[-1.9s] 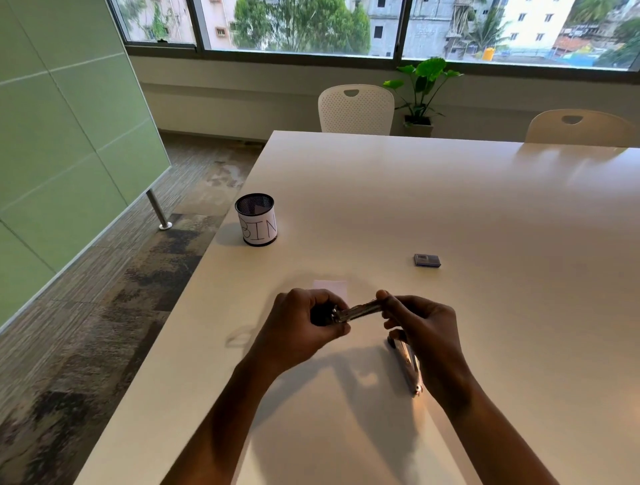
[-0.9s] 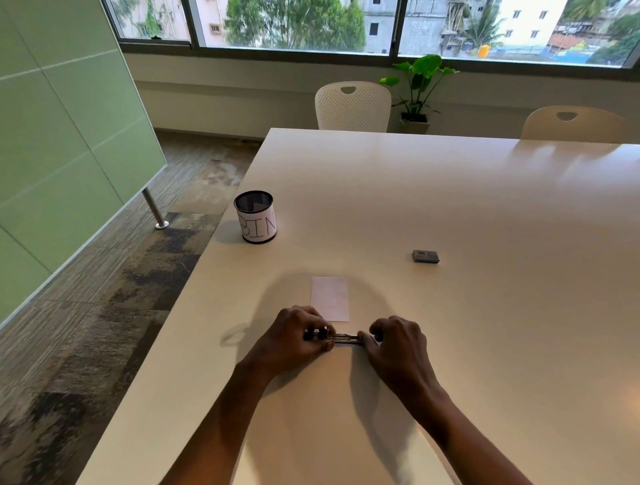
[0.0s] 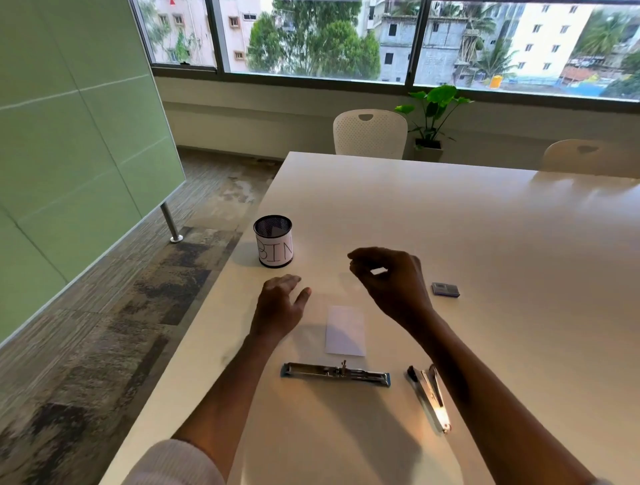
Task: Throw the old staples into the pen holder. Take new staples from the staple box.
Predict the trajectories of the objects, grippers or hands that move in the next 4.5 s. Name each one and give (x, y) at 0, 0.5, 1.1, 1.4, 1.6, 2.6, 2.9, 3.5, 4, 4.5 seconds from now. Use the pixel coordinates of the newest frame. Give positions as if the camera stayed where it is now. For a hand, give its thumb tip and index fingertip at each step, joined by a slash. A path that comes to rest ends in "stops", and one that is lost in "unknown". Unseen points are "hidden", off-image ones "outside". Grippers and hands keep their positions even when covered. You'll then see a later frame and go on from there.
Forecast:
left hand: (308, 291)/(297, 279) (305, 290)/(290, 277) (304, 286)/(288, 275) (304, 288)/(289, 278) (307, 281)/(296, 276) (449, 279)/(438, 284) (449, 281)/(434, 283) (439, 287)/(430, 287) stops
right hand: (357, 265)/(351, 256) (299, 212)/(295, 209) (285, 222)/(277, 217) (316, 228)/(315, 227) (364, 244)/(363, 244) (464, 296)/(461, 281) (459, 295)/(458, 285) (466, 299)/(466, 289) (469, 289)/(468, 289) (470, 292)/(470, 294)

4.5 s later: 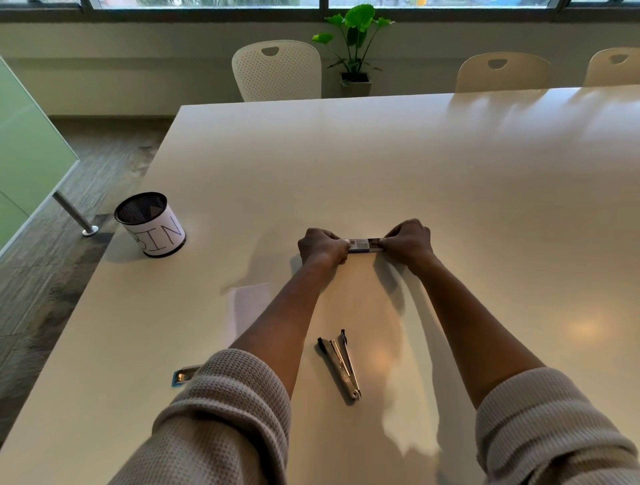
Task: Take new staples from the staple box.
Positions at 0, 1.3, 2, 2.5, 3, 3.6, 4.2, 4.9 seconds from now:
left hand: (349, 241)/(343, 244) (346, 236)/(342, 240) (348, 243)/(341, 238) (346, 244)/(341, 240) (345, 243)/(343, 241) (347, 245)/(344, 241) (348, 243)/(339, 238) (335, 236)/(327, 241)
right hand: (384, 242)/(386, 244) (392, 242)/(393, 238) (373, 240)/(377, 239) (377, 234)/(384, 249) (379, 238)/(385, 249) (372, 244)/(374, 238) (373, 243)/(372, 238) (373, 261)/(374, 258)

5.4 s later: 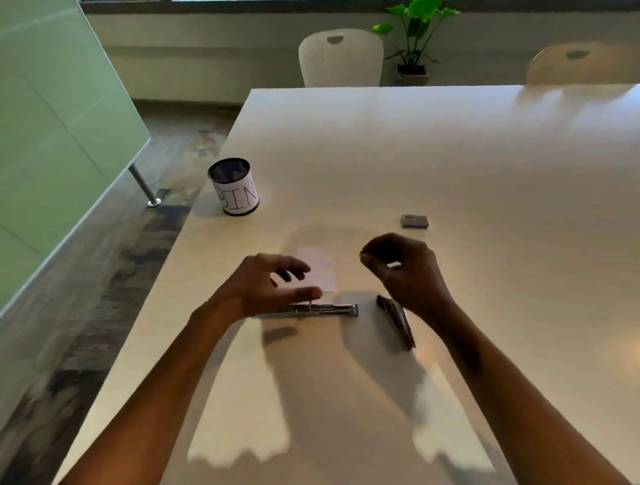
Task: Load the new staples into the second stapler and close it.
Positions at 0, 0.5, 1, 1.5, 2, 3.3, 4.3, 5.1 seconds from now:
metal stapler with blue tips: (308, 310) (306, 309) (314, 290) (325, 310) (328, 313) (328, 318) (335, 322) (340, 317)
short strip of new staples: hidden hidden hidden (334, 251) (334, 270) (327, 287) hidden hidden
left hand: (318, 293)/(310, 272) (317, 317)/(315, 304) (325, 299)/(316, 289) (317, 287)/(326, 277) (325, 292)/(332, 280) (319, 296)/(329, 285) (328, 300)/(338, 285) (329, 294)/(339, 282)
right hand: (365, 257)/(363, 254) (333, 306)/(332, 300) (335, 271)/(334, 263) (338, 257)/(334, 247) (337, 278)/(331, 269) (333, 291)/(327, 282) (339, 277)/(339, 260) (340, 286)/(333, 274)

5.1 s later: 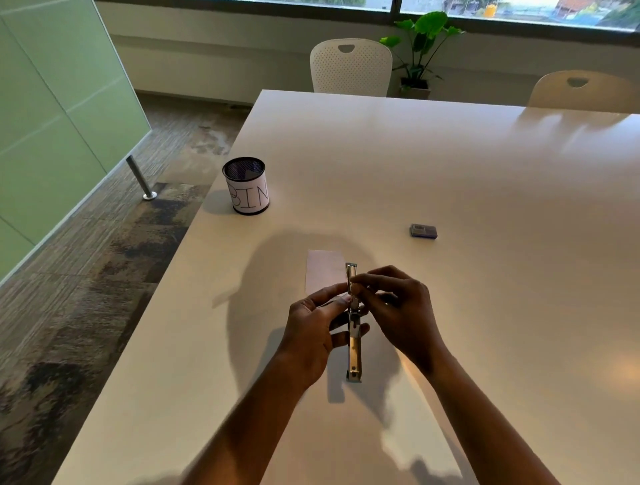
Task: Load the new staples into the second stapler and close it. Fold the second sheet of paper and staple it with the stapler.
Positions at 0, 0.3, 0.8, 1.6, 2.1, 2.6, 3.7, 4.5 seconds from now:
metal stapler with blue tips: (354, 321) (354, 321) (338, 309) (353, 283) (356, 298) (353, 308) (332, 332) (332, 332)
left hand: (345, 298)/(355, 287) (349, 303)/(354, 284) (333, 291)/(334, 274) (354, 308)/(354, 288) (359, 316)/(359, 296) (354, 321)/(355, 302) (316, 273)/(299, 238) (316, 280)/(315, 250)
right hand: (357, 290)/(351, 278) (354, 286)/(352, 272) (352, 326)/(340, 299) (352, 274)/(351, 253) (354, 268)/(340, 273) (349, 280)/(343, 276) (332, 267)/(345, 241) (331, 274)/(341, 247)

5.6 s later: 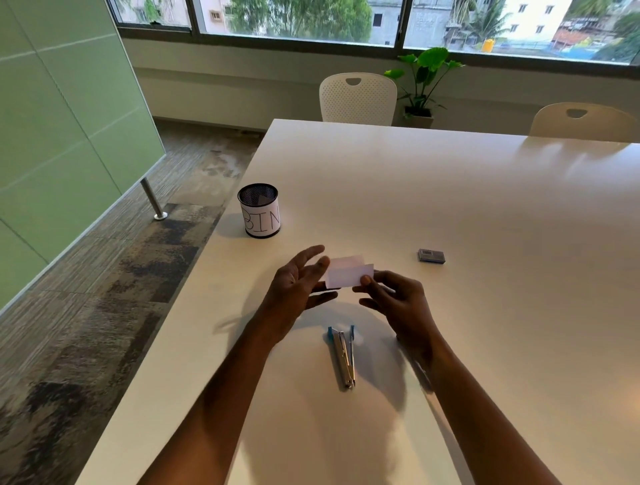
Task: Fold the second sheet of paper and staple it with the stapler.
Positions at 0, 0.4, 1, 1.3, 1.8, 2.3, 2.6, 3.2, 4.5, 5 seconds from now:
metal stapler with blue tips: (343, 357) (343, 357) (343, 357) (343, 357) (343, 357) (343, 357) (343, 357) (343, 357) (340, 338) (345, 326)
small sheet of white paper: (348, 273) (346, 283) (348, 298) (349, 300) (349, 300) (352, 294) (352, 290) (359, 288) (338, 274) (336, 273)
left hand: (327, 261)/(327, 247) (338, 284)/(333, 260) (338, 287)/(337, 274) (338, 288)/(338, 278) (337, 288)/(339, 278) (336, 285)/(336, 274) (335, 281)/(334, 270) (339, 293)/(339, 282) (322, 287)/(317, 274) (321, 288)/(315, 276)
right hand: (365, 279)/(357, 274) (361, 286)/(360, 278) (360, 289)/(360, 274) (360, 289)/(358, 279) (361, 289)/(359, 281) (344, 306)/(356, 282) (338, 309)/(349, 287) (348, 301)/(355, 282) (321, 334)/(349, 329) (337, 308)/(337, 293)

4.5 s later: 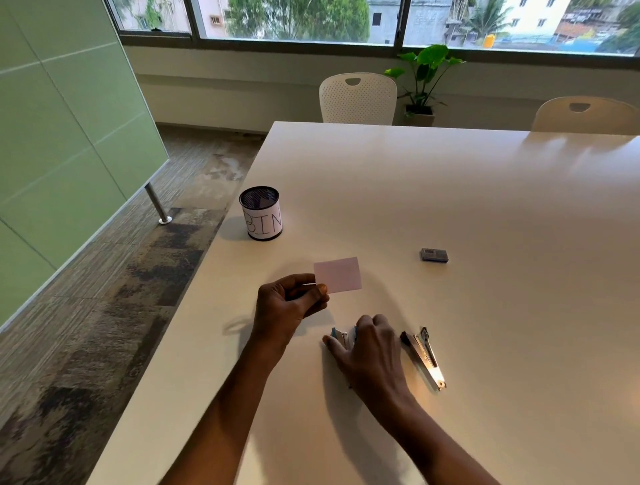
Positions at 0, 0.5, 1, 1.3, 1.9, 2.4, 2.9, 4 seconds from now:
metal stapler with blue tips: (343, 339) (347, 327) (351, 309) (352, 309) (352, 307) (358, 309) (343, 333) (349, 355)
left hand: (324, 289)/(319, 275) (323, 289)/(316, 277) (332, 291)/(330, 279) (333, 291)/(331, 278) (336, 289)/(335, 277) (328, 287)/(324, 276) (318, 285)/(316, 276) (336, 287)/(338, 278)
right hand: (324, 336)/(352, 330) (339, 309)/(338, 294) (348, 282)/(339, 281) (348, 280)/(338, 282) (351, 279)/(342, 277) (360, 279)/(350, 277) (326, 331)/(347, 329) (347, 290)/(343, 281)

